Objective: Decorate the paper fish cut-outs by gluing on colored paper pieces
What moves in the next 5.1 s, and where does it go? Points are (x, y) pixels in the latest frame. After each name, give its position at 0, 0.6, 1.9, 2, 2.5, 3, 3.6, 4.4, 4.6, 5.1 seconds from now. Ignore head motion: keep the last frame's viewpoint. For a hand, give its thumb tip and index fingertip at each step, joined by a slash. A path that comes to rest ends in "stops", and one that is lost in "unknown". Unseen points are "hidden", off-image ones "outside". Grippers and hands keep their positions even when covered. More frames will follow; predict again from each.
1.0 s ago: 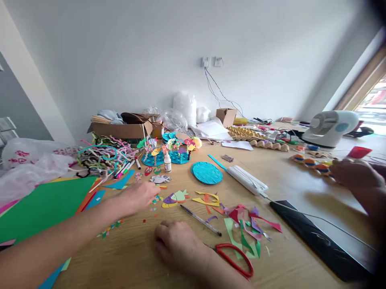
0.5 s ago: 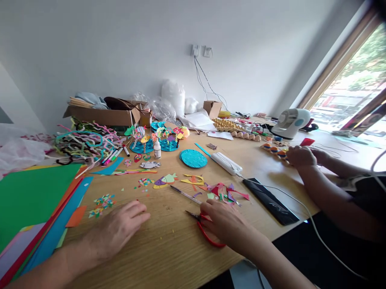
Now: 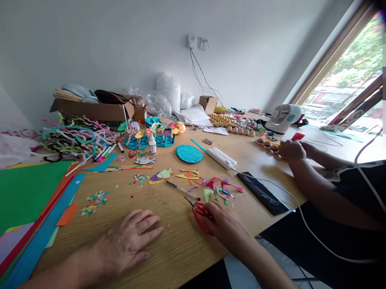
red-handled scissors: (200, 214) (210, 216) (205, 213) stops
light green paper fish: (165, 173) (165, 173) (165, 173) (163, 173) (162, 173) (165, 166) (139, 209) (128, 224) (129, 221) (130, 219)
left hand: (145, 252)/(163, 230) (167, 220)/(178, 210) (143, 213)/(143, 224) (143, 214)/(144, 225) (145, 213)/(145, 224) (143, 214)/(144, 225) (135, 201)/(138, 199) (118, 219)/(132, 214) (118, 220)/(131, 219) (120, 210)/(127, 219)
right hand: (204, 214)/(204, 216) (214, 216)/(208, 213) (169, 175)/(163, 169) (167, 176)/(163, 170) (166, 176)/(165, 170) (164, 168)/(165, 165) (145, 207)/(142, 208) (137, 231)/(139, 227) (147, 236)/(146, 230) (179, 213)/(173, 217)

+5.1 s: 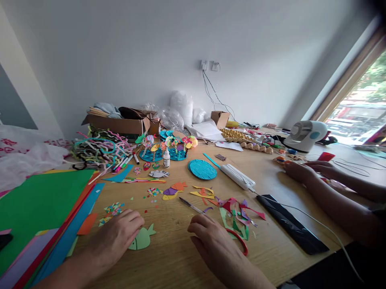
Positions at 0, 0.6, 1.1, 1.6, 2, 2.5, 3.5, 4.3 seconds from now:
small white glue bottle: (166, 158) (166, 158) (166, 158) (167, 150) (168, 201) (164, 223) (158, 215) (154, 220)
left hand: (135, 226)/(140, 236) (136, 248)/(148, 242) (140, 244)/(148, 243) (138, 261)/(152, 243) (138, 225)/(146, 205) (160, 213)/(164, 210) (128, 243)/(143, 251) (129, 246)/(145, 254)
right hand: (195, 236)/(188, 241) (177, 178)/(176, 171) (166, 162)/(169, 160) (163, 159)/(166, 157) (164, 212)/(164, 204) (159, 256)/(171, 215) (149, 221)/(159, 218) (143, 229)/(157, 225)

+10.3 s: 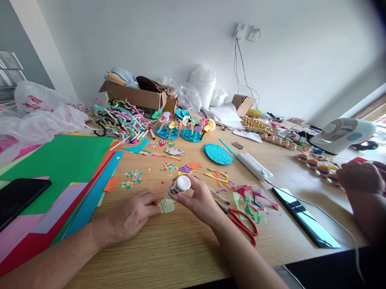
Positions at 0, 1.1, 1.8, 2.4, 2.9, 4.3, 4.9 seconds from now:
right hand: (169, 196)/(174, 190) (169, 195)/(175, 191) (167, 200)/(173, 195) (169, 201)/(175, 196) (173, 198)/(178, 192) (173, 203)/(177, 197) (171, 204)/(176, 197)

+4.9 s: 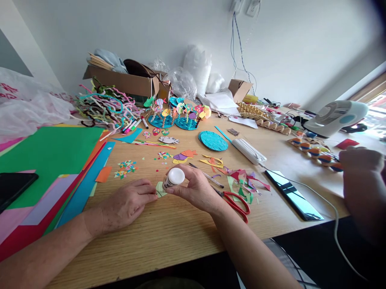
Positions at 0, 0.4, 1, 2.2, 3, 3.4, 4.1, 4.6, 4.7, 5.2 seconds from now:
small white glue bottle: (173, 179) (173, 179) (175, 178) (174, 174) (171, 173) (171, 171) (173, 171) (175, 173) (173, 173) (176, 176)
right hand: (164, 190)/(169, 183) (164, 190)/(169, 183) (165, 189)/(170, 183) (165, 184)/(170, 177) (163, 183)/(167, 176) (163, 180)/(167, 175) (164, 179)/(168, 176) (165, 183)/(170, 178) (165, 183)/(170, 177) (166, 187)/(173, 181)

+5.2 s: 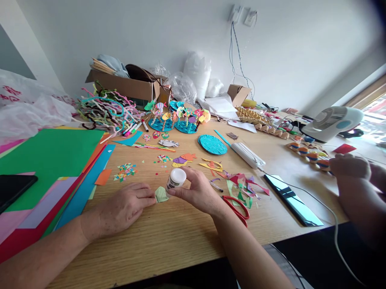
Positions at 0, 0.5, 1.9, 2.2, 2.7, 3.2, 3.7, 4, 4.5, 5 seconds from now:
small white glue bottle: (175, 180) (173, 181) (175, 180) (173, 177) (169, 178) (164, 181) (168, 182) (171, 182) (174, 179) (169, 175)
right hand: (166, 190)/(172, 185) (163, 193)/(170, 187) (166, 191)/(172, 184) (164, 187)/(169, 180) (157, 188)/(163, 181) (153, 192)/(160, 184) (157, 194)/(166, 189) (162, 194)/(170, 188) (165, 190)/(170, 184) (159, 185)/(165, 179)

